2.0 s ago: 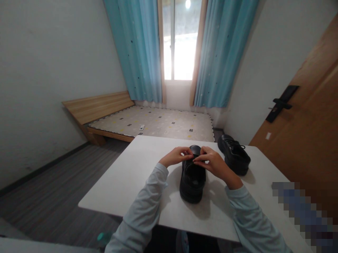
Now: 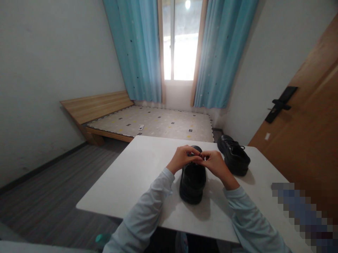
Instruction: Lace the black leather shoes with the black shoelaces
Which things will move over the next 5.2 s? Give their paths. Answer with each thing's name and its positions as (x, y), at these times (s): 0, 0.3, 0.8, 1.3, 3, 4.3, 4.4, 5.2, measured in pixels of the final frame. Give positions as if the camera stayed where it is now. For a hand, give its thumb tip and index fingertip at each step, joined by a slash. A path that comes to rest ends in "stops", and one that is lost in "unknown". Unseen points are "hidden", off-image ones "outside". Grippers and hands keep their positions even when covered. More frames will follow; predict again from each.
black shoelace: (200, 157) (200, 157) (198, 161) hidden hidden (189, 152) (189, 151) (196, 151)
left hand: (202, 159)/(200, 157) (201, 158)/(200, 156) (204, 157)/(201, 157) (210, 163)/(205, 163) (208, 161)/(209, 163) (176, 135)/(169, 136) (176, 134)/(169, 135) (197, 148)/(195, 147)
right hand: (193, 160)/(201, 164) (194, 161)/(197, 155) (189, 164)/(188, 155) (192, 165)/(191, 158) (191, 167)/(190, 159) (199, 150)/(198, 153) (197, 151)/(196, 154) (193, 156)/(198, 163)

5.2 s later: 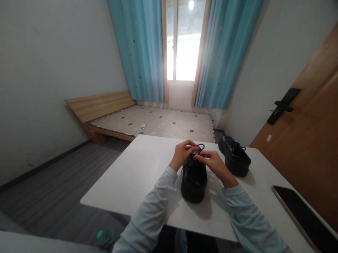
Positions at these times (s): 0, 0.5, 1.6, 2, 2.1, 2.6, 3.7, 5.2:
black shoelace: (198, 151) (197, 155) (198, 151) (199, 151) (200, 150) (201, 151) (199, 157) (198, 160)
left hand: (198, 148)/(196, 147) (196, 158)/(197, 157) (201, 162)/(199, 156) (200, 158)/(198, 154) (199, 157)/(199, 155) (200, 157)/(196, 155) (194, 145)/(187, 149) (192, 162)/(193, 160)
right hand: (195, 156)/(199, 162) (198, 153)/(198, 158) (197, 154)/(198, 155) (200, 151)/(199, 152) (201, 150)/(200, 152) (205, 148)/(205, 153) (210, 152)/(212, 158) (202, 168)/(209, 172)

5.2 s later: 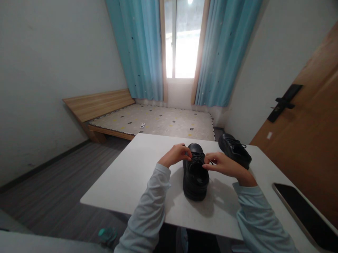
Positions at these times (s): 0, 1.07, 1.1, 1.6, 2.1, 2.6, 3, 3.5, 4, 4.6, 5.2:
left hand: (191, 160)/(192, 158) (190, 161)/(192, 160) (190, 160)/(192, 162) (189, 152)/(192, 156) (196, 156)/(198, 156) (197, 157)/(196, 157) (196, 157)/(195, 158) (196, 155)/(196, 156) (190, 155)/(190, 157) (189, 158)/(189, 161) (188, 158)/(188, 161)
right hand: (201, 166)/(208, 170) (204, 157)/(197, 156) (204, 157)/(197, 156) (201, 157)/(197, 156) (199, 157)/(200, 163) (198, 158)/(196, 158) (198, 158)/(196, 156) (199, 156)/(200, 156) (207, 159)/(208, 160) (208, 164)/(210, 166) (209, 167)/(211, 167)

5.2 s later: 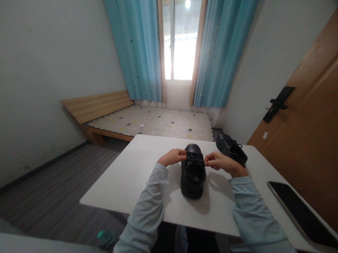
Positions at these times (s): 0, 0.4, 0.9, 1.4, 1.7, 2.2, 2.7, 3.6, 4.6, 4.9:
black leather shoe: (193, 172) (192, 172) (194, 170) (207, 161) (211, 157) (217, 154) (223, 154) stops
black shoelace: (195, 160) (194, 159) (223, 144) stops
left hand: (186, 158)/(185, 161) (186, 161)/(185, 161) (188, 161)/(187, 160) (198, 162)/(200, 158) (198, 167)/(201, 163) (192, 166)/(196, 166) (191, 166)/(194, 166) (192, 166)/(195, 167) stops
right hand: (205, 166)/(207, 166) (201, 159)/(201, 157) (195, 190)/(196, 182) (210, 172)/(211, 169) (214, 168)/(216, 165) (219, 163)/(222, 160) (229, 162)/(231, 159) (258, 182)/(267, 176) (248, 176)/(248, 174) (248, 190)/(245, 187)

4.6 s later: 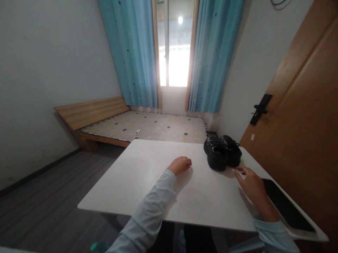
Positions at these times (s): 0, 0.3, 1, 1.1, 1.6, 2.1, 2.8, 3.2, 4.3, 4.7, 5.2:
black leather shoe: (215, 153) (215, 153) (215, 153) (215, 153) (215, 153) (215, 153) (215, 154) (215, 154) (206, 161) (195, 169) (188, 172)
left hand: (187, 165)/(191, 166) (188, 166)/(192, 167) (204, 188)/(203, 187) (203, 188)/(203, 187) (204, 189)/(203, 189) (200, 188)/(201, 189) (199, 188)/(201, 189) (199, 188)/(201, 188) (191, 173)/(193, 172) (184, 164)/(183, 157) (183, 166)/(182, 158)
right hand: (235, 171)/(235, 169) (235, 183)/(233, 181) (207, 190)/(203, 191) (206, 190)/(202, 192) (208, 192)/(203, 194) (225, 167)/(221, 166) (218, 158)/(218, 153) (217, 160)/(217, 155) (209, 168)/(209, 166) (198, 179)/(196, 181) (189, 186)/(188, 186)

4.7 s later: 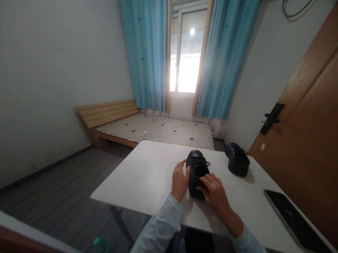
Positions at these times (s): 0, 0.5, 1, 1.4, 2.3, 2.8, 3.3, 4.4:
black leather shoe: (198, 174) (192, 175) stops
black shoelace: (200, 162) (200, 162) (200, 162) (200, 162) (193, 154) (194, 154) (196, 155) (199, 157)
left hand: (188, 167)/(187, 161) (186, 168)/(186, 161) (186, 167)/(187, 160) (187, 167)/(188, 161) (191, 159)/(193, 157) (193, 167)/(194, 159) stops
right hand: (200, 183)/(199, 184) (191, 188)/(191, 189) (191, 189)/(191, 184) (195, 183)/(196, 180) (195, 162)/(195, 163) (197, 160)/(196, 162) (203, 156)/(204, 158) (220, 150)/(220, 154)

